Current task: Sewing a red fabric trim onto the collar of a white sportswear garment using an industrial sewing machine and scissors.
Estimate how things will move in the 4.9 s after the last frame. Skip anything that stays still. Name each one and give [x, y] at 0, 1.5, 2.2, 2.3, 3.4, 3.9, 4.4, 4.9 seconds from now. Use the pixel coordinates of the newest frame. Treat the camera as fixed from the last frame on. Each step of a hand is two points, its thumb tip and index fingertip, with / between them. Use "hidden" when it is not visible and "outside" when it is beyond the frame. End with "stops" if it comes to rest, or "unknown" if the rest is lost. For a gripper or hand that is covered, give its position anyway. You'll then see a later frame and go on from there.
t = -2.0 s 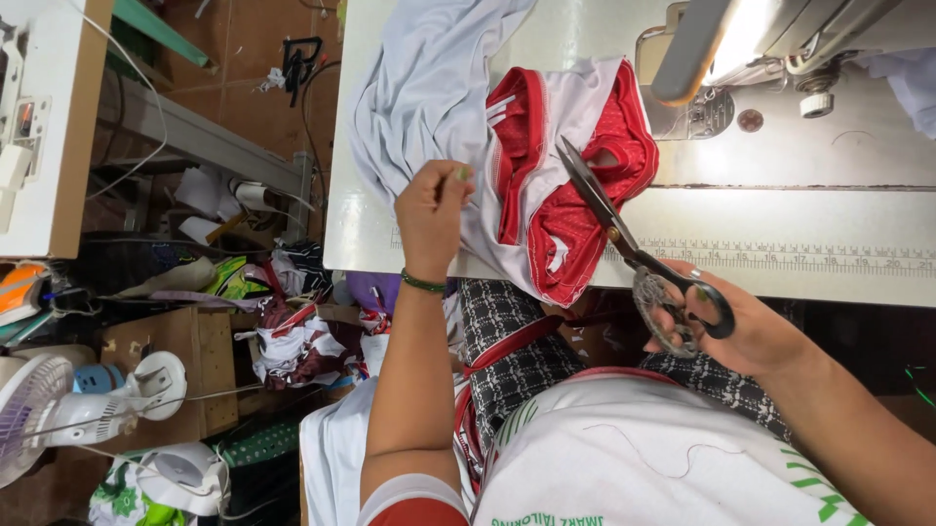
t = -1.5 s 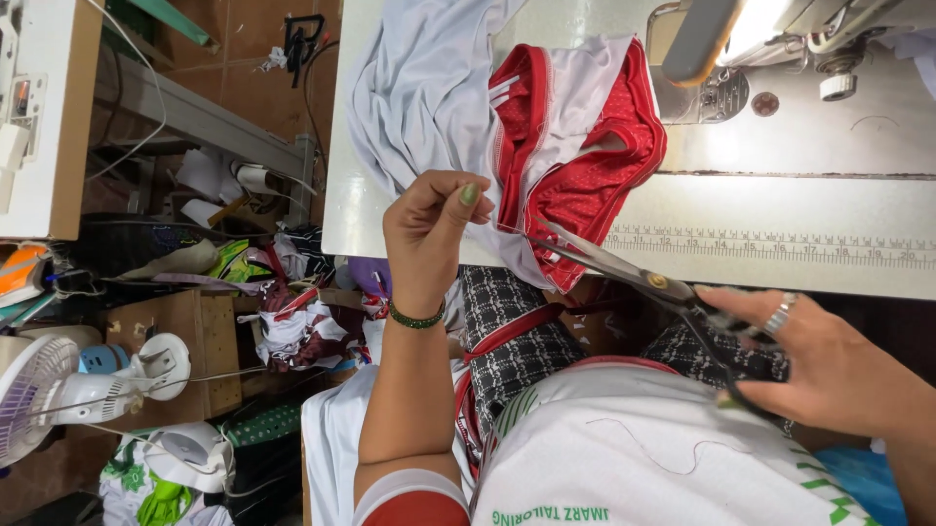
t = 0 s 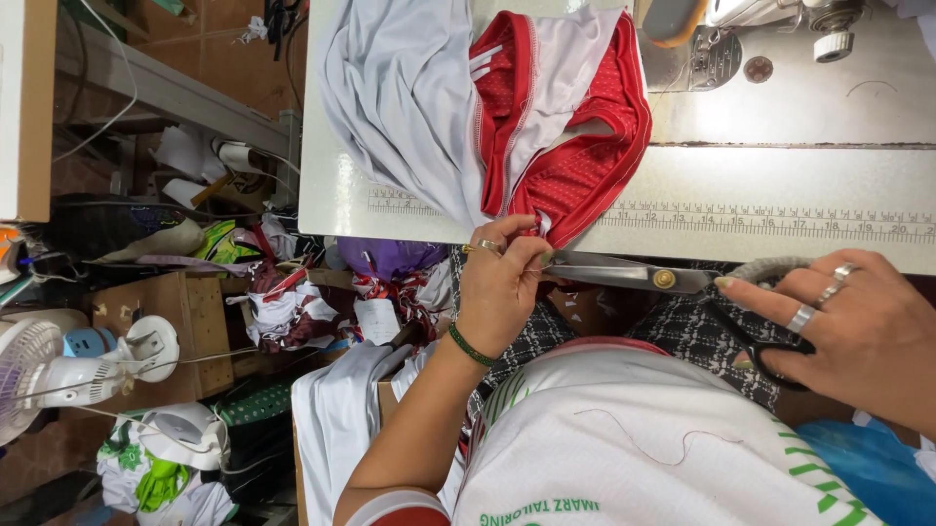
black-handled tailor scissors: [673, 279] outside stops
white garment with red collar trim: [480, 110] [520, 75] [510, 54] [525, 65] [490, 74] [513, 76] [545, 79] [537, 80]
left hand: [540, 250]/[547, 248] [551, 157]/[543, 141] [560, 170]/[534, 90] [559, 194]/[552, 118] [472, 217]/[416, 173] unknown
right hand: [762, 346]/[737, 289] outside outside outside [879, 205]/[930, 179] [882, 181]/[922, 155] [627, 199]/[635, 168] [581, 157]/[570, 146]

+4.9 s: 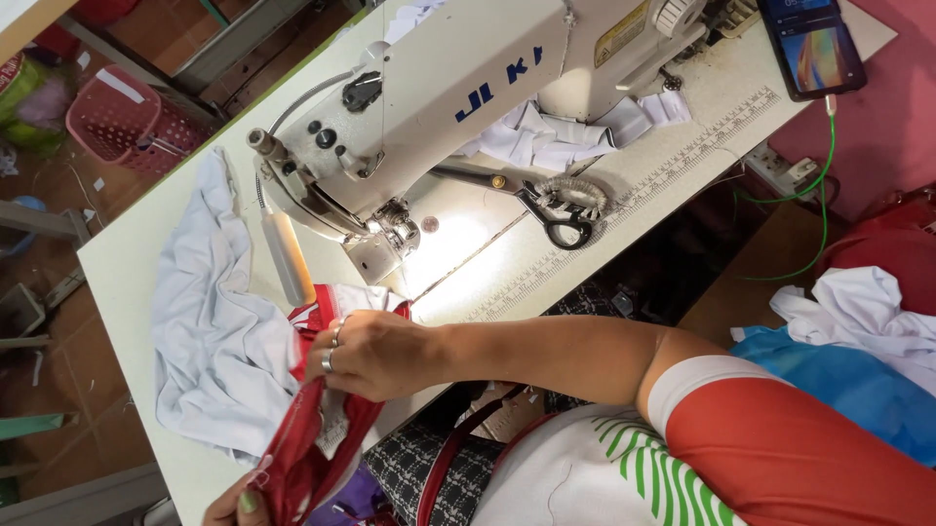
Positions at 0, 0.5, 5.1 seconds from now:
left hand: [249, 487]/[269, 465] [346, 457]/[286, 434] unknown
right hand: [321, 382]/[310, 381] [362, 357]/[346, 357] [747, 71]/[823, 8]

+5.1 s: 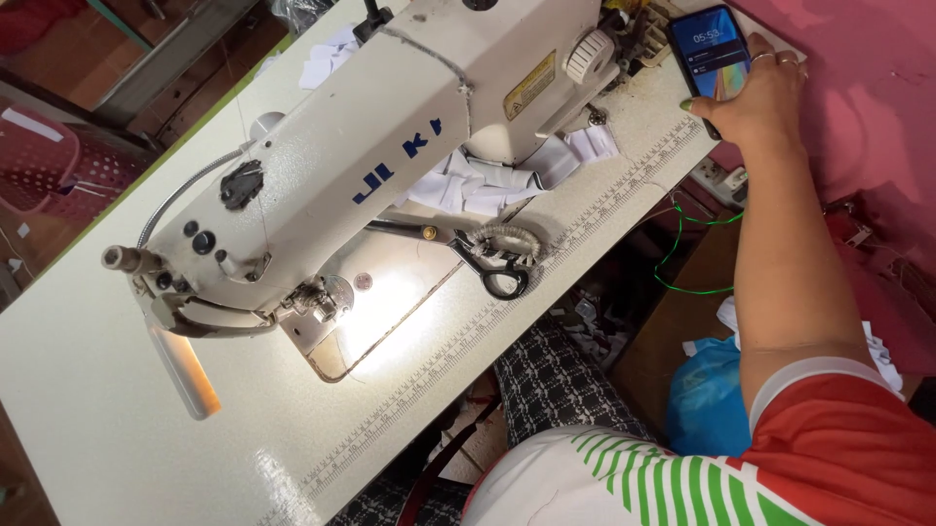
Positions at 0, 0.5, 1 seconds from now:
right hand: [690, 100]/[760, 34] [685, 106]/[737, 48] [468, 402]/[388, 345]

